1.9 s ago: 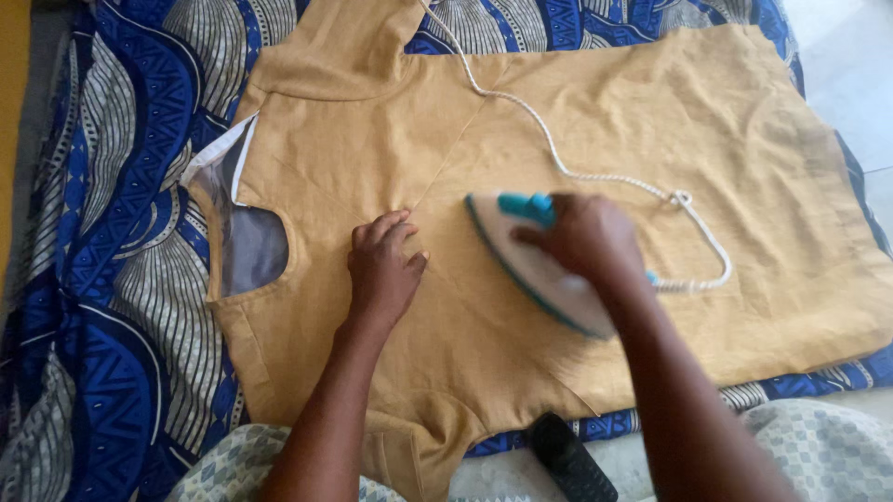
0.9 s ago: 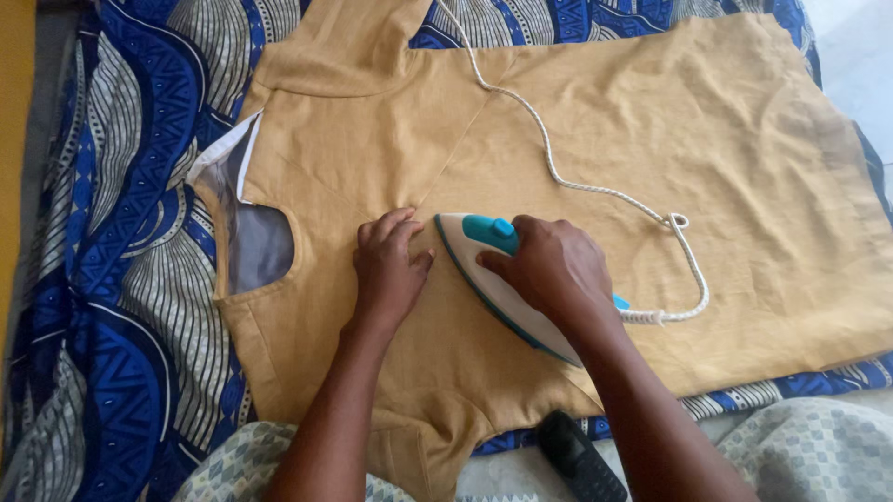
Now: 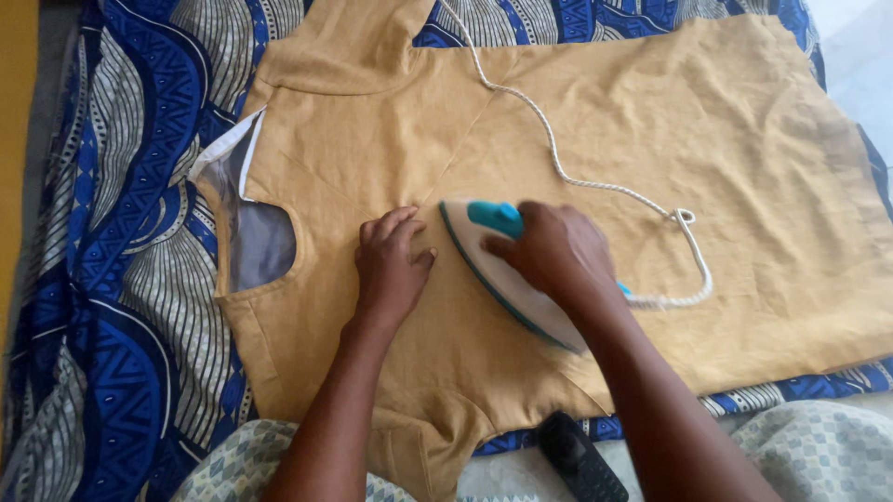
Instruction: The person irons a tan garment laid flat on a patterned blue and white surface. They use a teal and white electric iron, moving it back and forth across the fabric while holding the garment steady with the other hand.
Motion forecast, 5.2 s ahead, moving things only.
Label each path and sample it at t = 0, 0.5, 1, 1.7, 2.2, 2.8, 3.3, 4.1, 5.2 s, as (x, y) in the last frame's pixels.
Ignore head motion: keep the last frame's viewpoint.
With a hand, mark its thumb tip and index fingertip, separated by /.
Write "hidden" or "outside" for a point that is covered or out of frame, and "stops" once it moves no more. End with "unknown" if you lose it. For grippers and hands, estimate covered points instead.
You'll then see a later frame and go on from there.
teal and white electric iron: (525, 272) (557, 240) (567, 268) (562, 211) (565, 252) (515, 284) (514, 295) (521, 290) (512, 276)
right hand: (485, 243)/(523, 233) (521, 202)/(560, 196) (530, 235)/(569, 225) (532, 174)/(571, 163) (523, 224)/(562, 207) (473, 270)/(505, 252) (476, 279)/(510, 268) (482, 270)/(521, 266) (474, 256)/(510, 247)

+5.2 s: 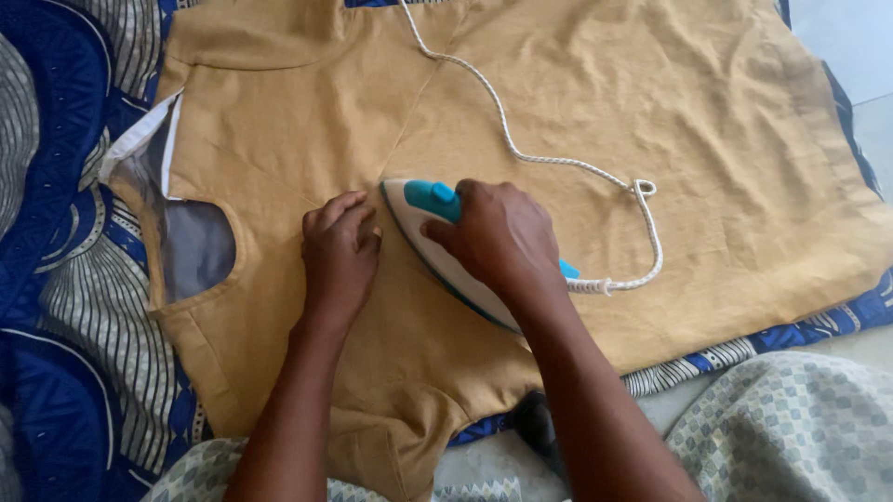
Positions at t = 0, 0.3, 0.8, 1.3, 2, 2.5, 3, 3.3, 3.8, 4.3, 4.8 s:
teal and white electric iron: (466, 248) (473, 286) (467, 263) (512, 231) (525, 231) (447, 218) (405, 204) (406, 204) (408, 221) (398, 207) (387, 181)
left hand: (376, 232)/(370, 208) (377, 234)/(372, 210) (374, 232)/(372, 207) (375, 233)/(370, 211) (377, 230)/(370, 207) (367, 216)/(349, 191) (336, 222)/(312, 188) (338, 225)/(313, 191) (331, 221)/(306, 187) stops
right hand: (424, 231)/(463, 218) (431, 273)/(467, 257) (422, 249)/(457, 225) (476, 204)/(514, 190) (488, 205)/(523, 187) (421, 206)/(453, 175) (364, 185)/(392, 162) (368, 182)/(395, 158) (365, 197)/(391, 167) (356, 185)/(384, 153) (349, 162)/(374, 128)

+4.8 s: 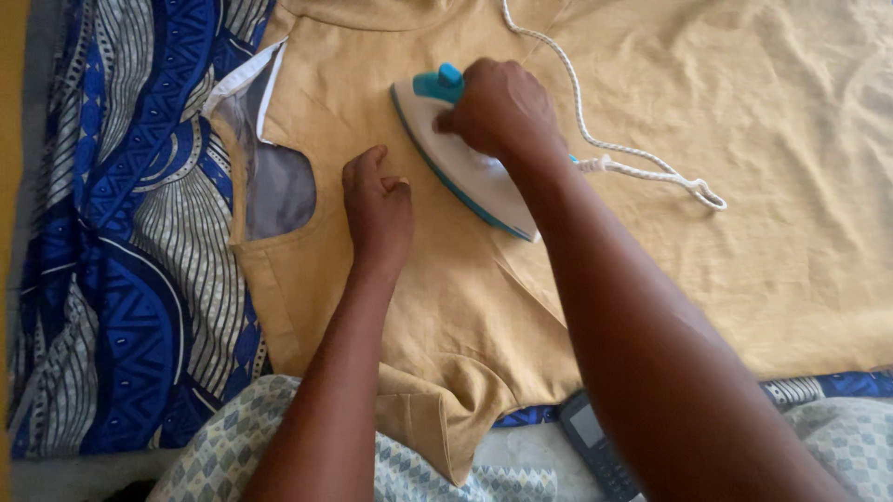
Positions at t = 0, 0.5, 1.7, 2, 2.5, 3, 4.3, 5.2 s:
teal and white electric iron: (470, 153) (472, 146) (489, 166) (500, 172) (529, 186) (572, 212) (577, 170) (570, 202)
left hand: (401, 182)/(383, 147) (399, 173)/(379, 149) (404, 171)/(387, 151) (407, 171)/(388, 150) (414, 179)/(396, 158) (423, 180)/(411, 167) (447, 189)/(435, 174) (447, 192)/(436, 177)
right hand: (439, 128)/(467, 99) (437, 115)/(472, 87) (455, 139)/(486, 103) (463, 149)/(495, 123) (496, 164)/(525, 140) (543, 188)/(570, 171) (546, 143)/(584, 127) (524, 166)/(575, 161)

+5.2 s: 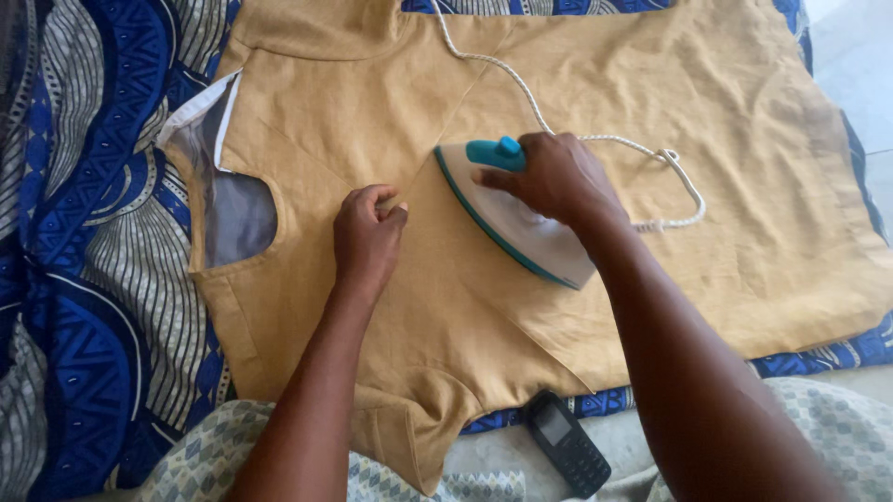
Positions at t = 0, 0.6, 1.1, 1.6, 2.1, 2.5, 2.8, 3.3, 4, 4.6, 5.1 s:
teal and white electric iron: (519, 211) (557, 248) (561, 244) (564, 245) (565, 247) (560, 254) (563, 256) (593, 247) (581, 250) (535, 236) (511, 201)
right hand: (474, 178)/(522, 172) (532, 181)/(547, 215) (532, 184)/(554, 225) (535, 183)/(553, 226) (533, 184)/(558, 234) (529, 206)/(570, 246) (530, 213)/(562, 249) (563, 197)/(599, 238) (554, 213)/(588, 245) (500, 201)/(539, 231) (459, 164)/(501, 186)

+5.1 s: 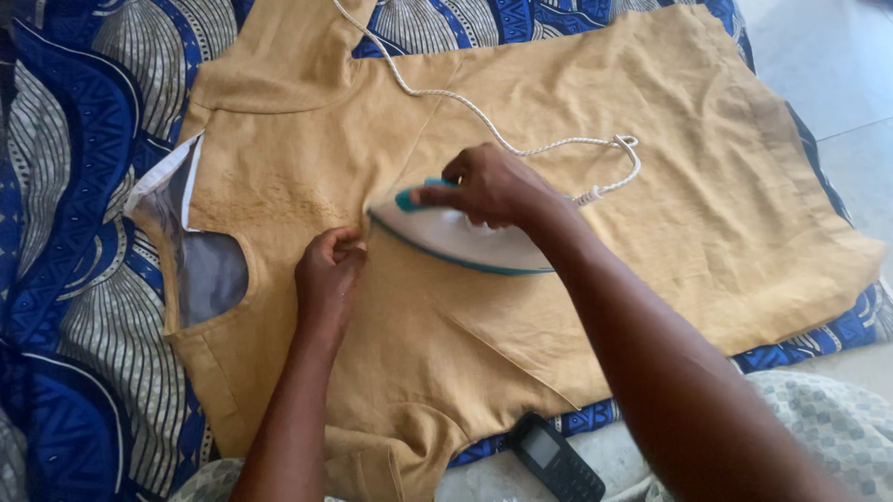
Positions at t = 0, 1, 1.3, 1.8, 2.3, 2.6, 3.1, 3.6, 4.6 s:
teal and white electric iron: (466, 227) (406, 241) (403, 251) (400, 253) (443, 285) (415, 266) (383, 229) (427, 287) (405, 273)
left hand: (363, 249)/(355, 233) (315, 238)/(317, 243) (312, 241)/(314, 242) (312, 240)/(302, 234) (297, 236)/(291, 236) (295, 234)/(291, 235) (301, 238)/(296, 236) (294, 234)/(293, 237) (243, 224)/(333, 198)
right hand: (410, 198)/(457, 213) (344, 181)/(387, 205) (343, 196)/(389, 214) (336, 200)/(388, 220) (386, 271)/(435, 267) (347, 236)/(396, 237) (318, 172)/(368, 186) (374, 249)/(424, 265) (372, 236)/(412, 250)

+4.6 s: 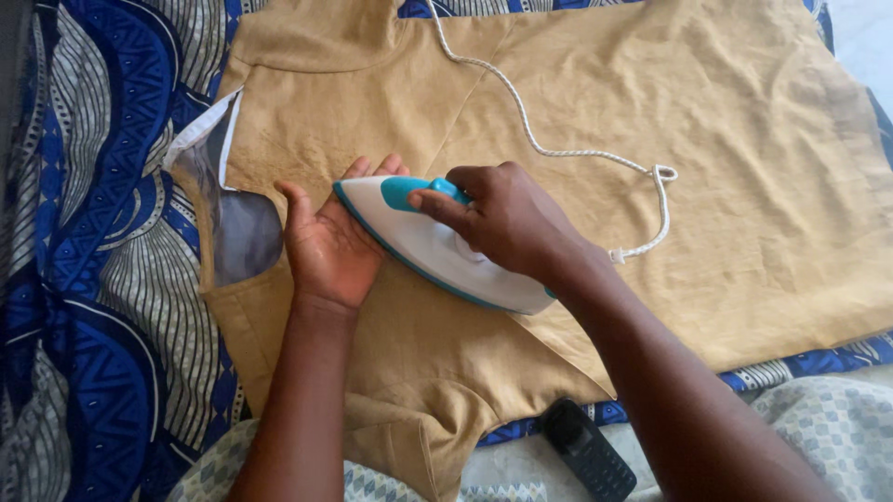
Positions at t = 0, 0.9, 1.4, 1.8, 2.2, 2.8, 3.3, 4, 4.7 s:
teal and white electric iron: (444, 241) (423, 245) (432, 240) (461, 247) (441, 208) (501, 263) (486, 245) (557, 234) (535, 171)
left hand: (279, 182)/(369, 160) (279, 185)/(385, 164) (300, 179)/(369, 163) (305, 180)/(325, 172) (344, 175)/(342, 160) (383, 209)/(372, 180) (401, 238)/(377, 183) (418, 237)/(386, 185) (422, 238)/(388, 185)
right hand: (413, 199)/(452, 218) (395, 184)/(436, 219) (401, 196)/(443, 218) (403, 208)/(452, 219) (379, 159)/(430, 183) (449, 234)/(491, 239) (429, 205)/(478, 226) (516, 185)/(547, 198) (493, 118)/(536, 144)

